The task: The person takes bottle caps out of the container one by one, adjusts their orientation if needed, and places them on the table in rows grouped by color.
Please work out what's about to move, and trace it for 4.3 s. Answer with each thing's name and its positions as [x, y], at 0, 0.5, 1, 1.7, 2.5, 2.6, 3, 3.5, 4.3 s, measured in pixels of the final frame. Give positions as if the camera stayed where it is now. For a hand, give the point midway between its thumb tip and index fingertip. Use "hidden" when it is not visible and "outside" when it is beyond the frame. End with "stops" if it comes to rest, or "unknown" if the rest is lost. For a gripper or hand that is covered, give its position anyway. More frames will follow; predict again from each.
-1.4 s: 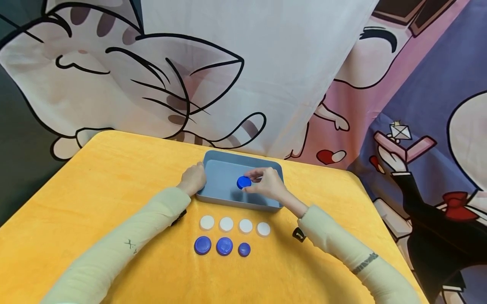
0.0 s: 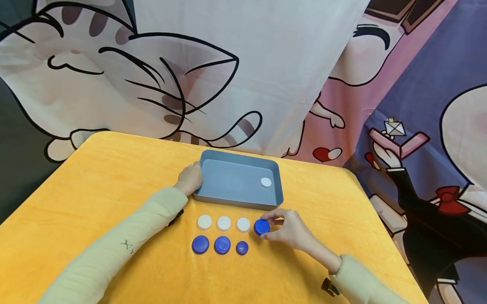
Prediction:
blue bottle cap: [262, 226] [266, 241] [263, 251] stops
right hand: [260, 230] [264, 245] [261, 255] [260, 250] [262, 235] [263, 231] [263, 210] [263, 185] [264, 179]

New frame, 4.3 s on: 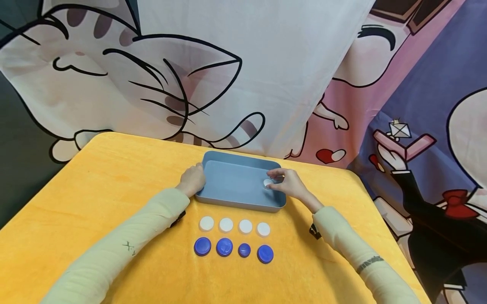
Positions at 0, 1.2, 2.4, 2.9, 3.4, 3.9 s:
white bottle cap: [268, 183] [268, 183] [267, 181] [268, 181] [274, 187] [278, 200]
right hand: [266, 181] [267, 184] [264, 183] [265, 182] [272, 188] [276, 203]

